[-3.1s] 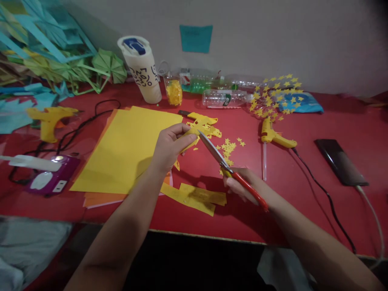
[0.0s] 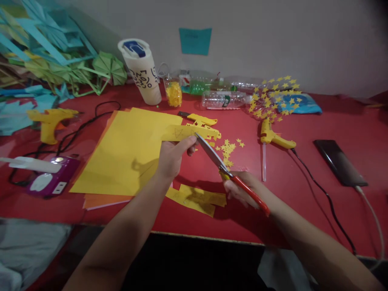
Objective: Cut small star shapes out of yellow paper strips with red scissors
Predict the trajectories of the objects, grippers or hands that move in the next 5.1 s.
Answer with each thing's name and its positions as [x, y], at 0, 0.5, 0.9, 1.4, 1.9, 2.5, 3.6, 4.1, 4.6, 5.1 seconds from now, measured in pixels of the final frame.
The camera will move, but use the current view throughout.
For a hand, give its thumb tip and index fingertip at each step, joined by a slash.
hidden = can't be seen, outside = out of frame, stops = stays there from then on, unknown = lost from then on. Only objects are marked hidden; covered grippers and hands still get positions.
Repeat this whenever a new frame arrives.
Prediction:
yellow paper strip with star cutouts: [179, 133] [176, 132] [179, 142] [181, 144] [183, 144] [186, 152] [182, 150] [188, 130] [178, 117] [181, 118]
left hand: [195, 137]/[195, 145] [188, 132]/[190, 142] [194, 132]/[195, 151] [198, 132]/[198, 152] [200, 135]/[199, 156] [205, 137]/[202, 159] [198, 136]/[202, 156] [189, 131]/[192, 141] [185, 128]/[186, 132] [185, 129]/[188, 134]
right hand: [216, 183]/[234, 192] [219, 182]/[236, 192] [225, 178]/[228, 192] [222, 181]/[226, 190] [223, 181]/[226, 191] [217, 181]/[223, 195] [214, 178]/[225, 194] [213, 180]/[227, 191] [212, 186]/[227, 196] [212, 185]/[229, 192]

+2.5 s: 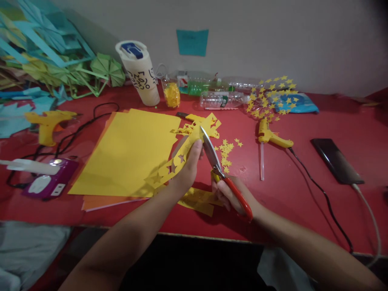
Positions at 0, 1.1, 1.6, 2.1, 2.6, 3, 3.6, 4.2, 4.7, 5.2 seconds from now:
yellow paper strip with star cutouts: [184, 153] [181, 150] [186, 130] [176, 118] [179, 118] [180, 117] stops
left hand: [202, 137]/[200, 159] [196, 136]/[200, 156] [187, 131]/[190, 142] [183, 128]/[184, 133] [183, 129]/[186, 134] [185, 130]/[187, 133] stops
right hand: [215, 181]/[221, 195] [212, 178]/[223, 194] [211, 179]/[225, 191] [210, 185]/[225, 195] [210, 185]/[228, 192] stops

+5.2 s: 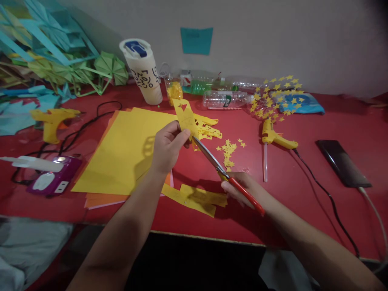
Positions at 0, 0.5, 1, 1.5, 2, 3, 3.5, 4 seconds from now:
yellow paper strip with star cutouts: [186, 118] [181, 122] [183, 132] [183, 132] [182, 132] [191, 117] [192, 119] [204, 121]
left hand: [189, 131]/[190, 135] [192, 132]/[194, 139] [197, 135]/[197, 148] [198, 136]/[197, 149] [198, 136]/[200, 147] [191, 132]/[190, 136] stops
right hand: [216, 184]/[231, 192] [222, 183]/[230, 193] [223, 180]/[230, 193] [221, 178]/[230, 193] [220, 180]/[232, 193] stops

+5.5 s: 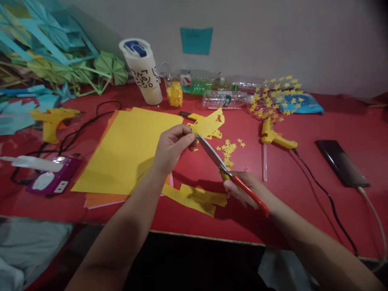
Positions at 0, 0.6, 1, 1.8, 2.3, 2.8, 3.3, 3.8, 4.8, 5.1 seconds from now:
yellow paper strip with star cutouts: [207, 125] [206, 125] [205, 127] [201, 125] [200, 125] [200, 124] [200, 124] [211, 130] [208, 143] [207, 144]

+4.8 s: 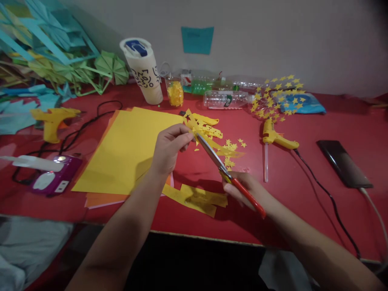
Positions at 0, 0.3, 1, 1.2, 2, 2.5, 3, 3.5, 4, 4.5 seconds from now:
red-handled scissors: [229, 175] [230, 176] [229, 176] [229, 176] [229, 176] [229, 174] [229, 175] [230, 178] [242, 160] [243, 158]
yellow paper strip with star cutouts: [209, 143] [208, 144] [204, 143] [206, 145] [209, 143] [214, 136] [214, 134] [215, 133] [200, 133] [200, 133]
small yellow paper star: hidden hidden hidden hidden hidden hidden hidden [198, 137] [217, 160] [226, 170]
left hand: [191, 135]/[192, 141] [191, 136]/[190, 141] [190, 138]/[188, 143] [189, 138]/[187, 143] [192, 138]/[190, 142] [199, 139]/[197, 148] [199, 140]/[195, 150] [199, 139]/[196, 150] [216, 162]/[207, 170] [223, 172]/[214, 181]
right hand: [217, 187]/[232, 191] [216, 185]/[236, 191] [219, 190]/[234, 194] [218, 187]/[234, 195] [221, 188]/[233, 193] [226, 186]/[231, 194] [221, 184]/[230, 197] [218, 184]/[231, 198] [220, 174]/[229, 178] [222, 173]/[228, 173]

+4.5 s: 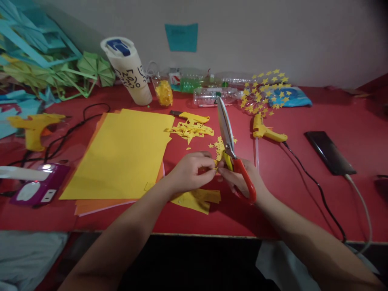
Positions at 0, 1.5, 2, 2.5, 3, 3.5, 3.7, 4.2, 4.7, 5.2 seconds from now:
red-handled scissors: [233, 154] [233, 153] [223, 164] [224, 167] [224, 169] [224, 169] [224, 169] [224, 170] stops
yellow paper strip with star cutouts: [190, 132] [212, 152] [179, 120] [183, 126] [186, 126] [186, 123] [186, 123] [186, 123] [186, 126] [184, 131]
left hand: [214, 170]/[205, 179] [211, 156]/[203, 165] [183, 135]/[183, 138] [182, 138]/[182, 144] [182, 137]/[180, 146] [185, 135]/[185, 144] [185, 136]/[184, 143] [183, 137]/[181, 145] [182, 135]/[180, 147] [187, 137]/[188, 147]
right hand: [213, 170]/[219, 170] [216, 165]/[224, 171] [211, 181]/[223, 181] [212, 184]/[226, 183] [214, 180]/[229, 187] [215, 180]/[230, 188] [216, 180]/[231, 189] [213, 182]/[228, 191] [211, 182]/[228, 190] [212, 184]/[225, 189]

